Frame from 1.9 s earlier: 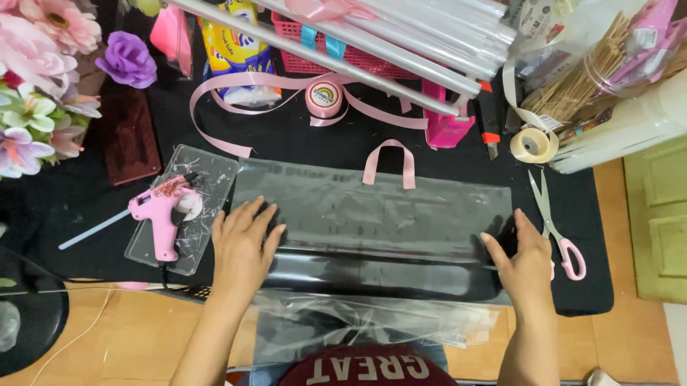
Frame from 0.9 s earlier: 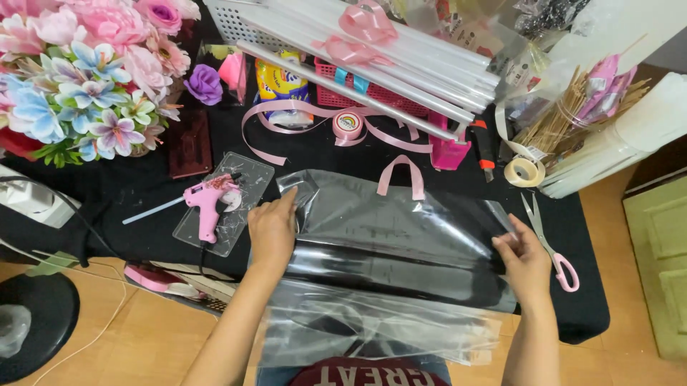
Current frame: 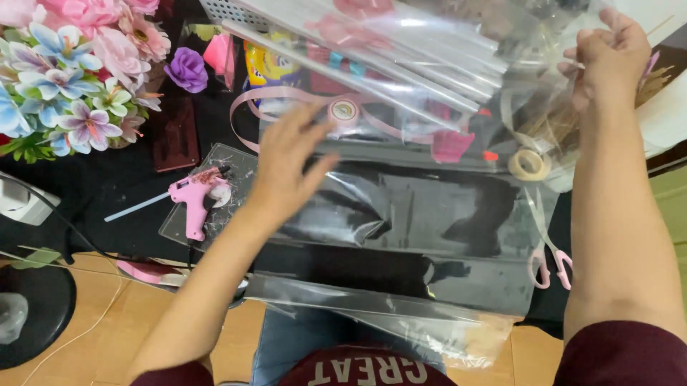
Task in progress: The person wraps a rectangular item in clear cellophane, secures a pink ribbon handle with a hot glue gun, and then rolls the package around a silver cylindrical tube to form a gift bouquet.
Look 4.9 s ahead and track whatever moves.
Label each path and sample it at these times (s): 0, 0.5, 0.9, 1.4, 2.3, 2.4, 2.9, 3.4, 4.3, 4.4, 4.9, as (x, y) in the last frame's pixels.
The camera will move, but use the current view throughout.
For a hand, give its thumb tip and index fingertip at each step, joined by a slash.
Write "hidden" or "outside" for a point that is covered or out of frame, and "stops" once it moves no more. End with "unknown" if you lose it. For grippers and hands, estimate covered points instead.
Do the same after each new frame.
clear cellophane bag with pink ribbon handle: (413, 161) (397, 190) (388, 208) (383, 223) (382, 232) (381, 231) (384, 233) (382, 207) (387, 207) (389, 200) (384, 180)
left hand: (337, 154)/(334, 122) (355, 266)/(350, 219) (344, 231)/(339, 199) (322, 310)/(341, 257) (314, 321)/(333, 302) (313, 322)/(333, 303) (316, 333)/(333, 317) (327, 246)/(333, 239) (347, 258)/(368, 249) (355, 247)/(363, 244) (310, 237)/(330, 228)
right hand: (585, 34)/(603, 12) (549, 48)/(582, 19) (419, 322)/(415, 269) (417, 312)/(417, 249) (427, 256)/(423, 222) (421, 249)/(419, 216) (412, 238)/(413, 232) (456, 162)/(462, 162) (455, 146)/(457, 145) (458, 139)/(459, 138) (569, 99)/(561, 111)

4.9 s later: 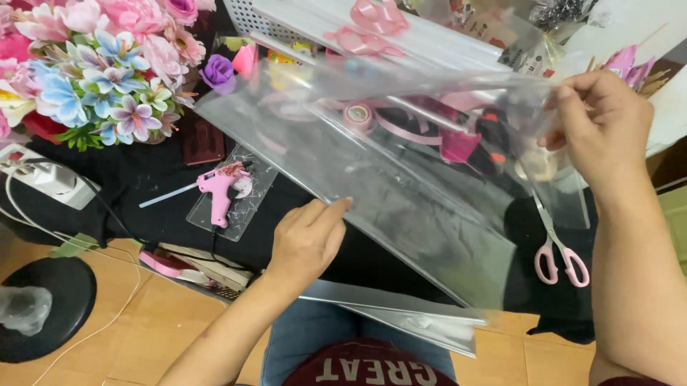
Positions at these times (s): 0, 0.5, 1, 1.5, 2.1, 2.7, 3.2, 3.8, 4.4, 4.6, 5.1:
clear cellophane bag with pink ribbon handle: (397, 161) (378, 90) (435, 190) (388, 231) (387, 236) (387, 228) (386, 226) (388, 224) (398, 190) (400, 166) (407, 161)
left hand: (329, 212)/(347, 203) (271, 129)/(295, 126) (420, 290)/(425, 271) (393, 307)/(397, 308) (396, 327)/(409, 329) (400, 266)/(409, 265) (379, 288)/(394, 282) (377, 296)/(393, 286) (390, 266)/(417, 260) (402, 213)/(431, 211) (400, 241)/(403, 218)
right hand: (564, 88)/(558, 100) (557, 91)/(549, 97) (502, 149)/(517, 100) (525, 305)/(551, 278) (531, 328)/(509, 301) (499, 294)/(514, 270) (429, 240)/(430, 216) (450, 182)/(439, 160) (467, 112)/(459, 71) (462, 118)/(457, 80) (458, 116)/(452, 83)

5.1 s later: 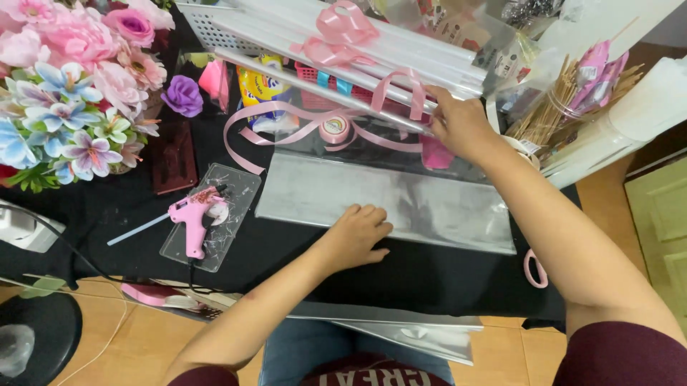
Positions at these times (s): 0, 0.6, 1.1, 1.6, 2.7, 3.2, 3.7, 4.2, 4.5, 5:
clear cellophane bag with pink ribbon handle: (386, 172) (388, 192) (379, 210) (380, 210) (375, 214) (377, 211) (377, 210) (373, 214) stops
left hand: (386, 253)/(387, 231) (379, 251)/(385, 250) (342, 269)/(348, 266) (264, 275)/(268, 267) (320, 286)/(332, 282) (324, 269)/(327, 269) (321, 273)/(324, 272) (305, 275)/(309, 270) (284, 273)/(284, 262) (275, 269)/(274, 261)
right hand: (435, 123)/(426, 89) (437, 137)/(431, 100) (450, 288)/(445, 275) (501, 292)/(494, 284) (473, 296)/(469, 284) (464, 283)/(460, 285) (462, 282)/(462, 279) (460, 296)/(461, 285) (466, 296)/(466, 286) (471, 293)/(467, 284)

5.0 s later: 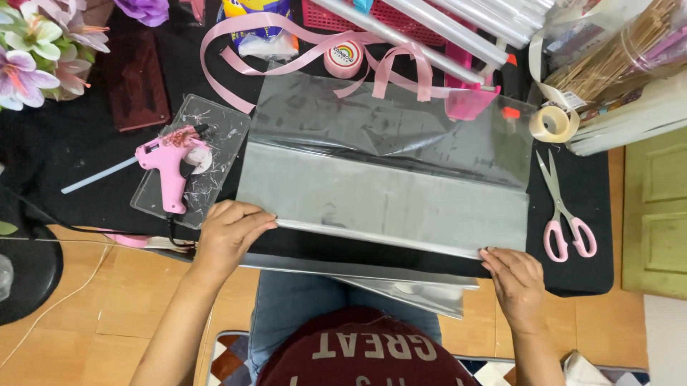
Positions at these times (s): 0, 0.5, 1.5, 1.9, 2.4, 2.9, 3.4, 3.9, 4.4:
left hand: (273, 226)/(272, 218) (265, 225)/(267, 221) (282, 227)/(283, 217) (280, 216)/(281, 218) (281, 214)/(288, 215) (294, 227)/(297, 224) (290, 219)/(300, 217) (298, 219)/(296, 220) (343, 217)/(355, 224)
right hand: (484, 260)/(483, 252) (495, 258)/(490, 251) (477, 254)/(487, 247) (480, 257)/(487, 248) (487, 242)/(487, 237) (474, 250)/(477, 245) (478, 242)/(470, 237) (465, 253)/(466, 246) (463, 245)/(465, 228)

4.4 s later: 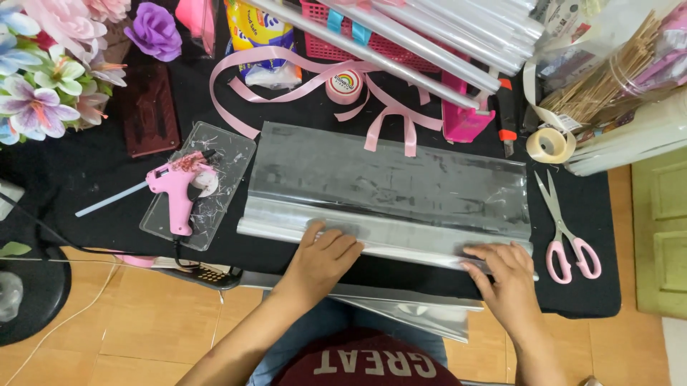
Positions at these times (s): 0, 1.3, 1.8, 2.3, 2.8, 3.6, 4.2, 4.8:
left hand: (345, 241)/(357, 248) (382, 249)/(374, 247) (380, 242)/(371, 251) (384, 258)/(384, 242) (390, 232)/(388, 226) (388, 231)/(390, 233) (384, 226)/(380, 222) (385, 205)/(387, 206)
right hand: (465, 268)/(467, 251) (528, 265)/(560, 245) (476, 267)/(507, 241) (429, 257)/(425, 245) (417, 246)/(417, 234) (419, 210)/(417, 185) (412, 230)/(409, 219) (429, 228)/(430, 203)

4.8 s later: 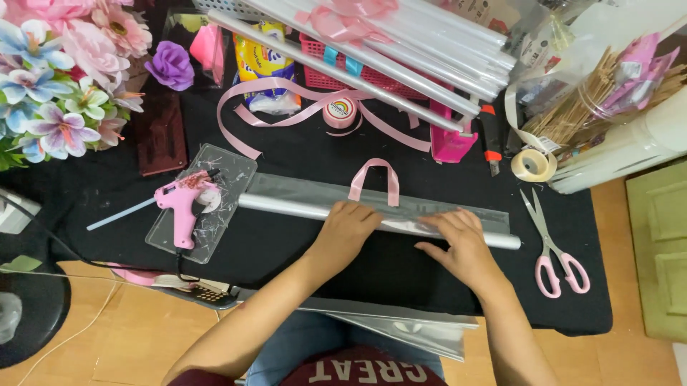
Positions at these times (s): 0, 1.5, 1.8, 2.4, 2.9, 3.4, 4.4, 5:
clear cellophane bag with pink ribbon handle: (381, 214) (430, 235) (412, 246) (410, 216) (430, 189) (426, 179) (427, 182) (424, 187)
left hand: (377, 223)/(379, 224) (410, 172)/(410, 172) (451, 227)/(448, 242) (426, 229)/(421, 227) (465, 168)/(466, 171) (473, 139)/(471, 140) (472, 140)/(469, 144) (473, 182)/(448, 164)
right hand: (418, 245)/(419, 221) (492, 219)/(488, 212) (456, 221)/(452, 219) (475, 124)/(473, 131) (475, 118)/(476, 125) (476, 124)/(478, 130) (473, 138)/(474, 144) (506, 148)/(503, 160)

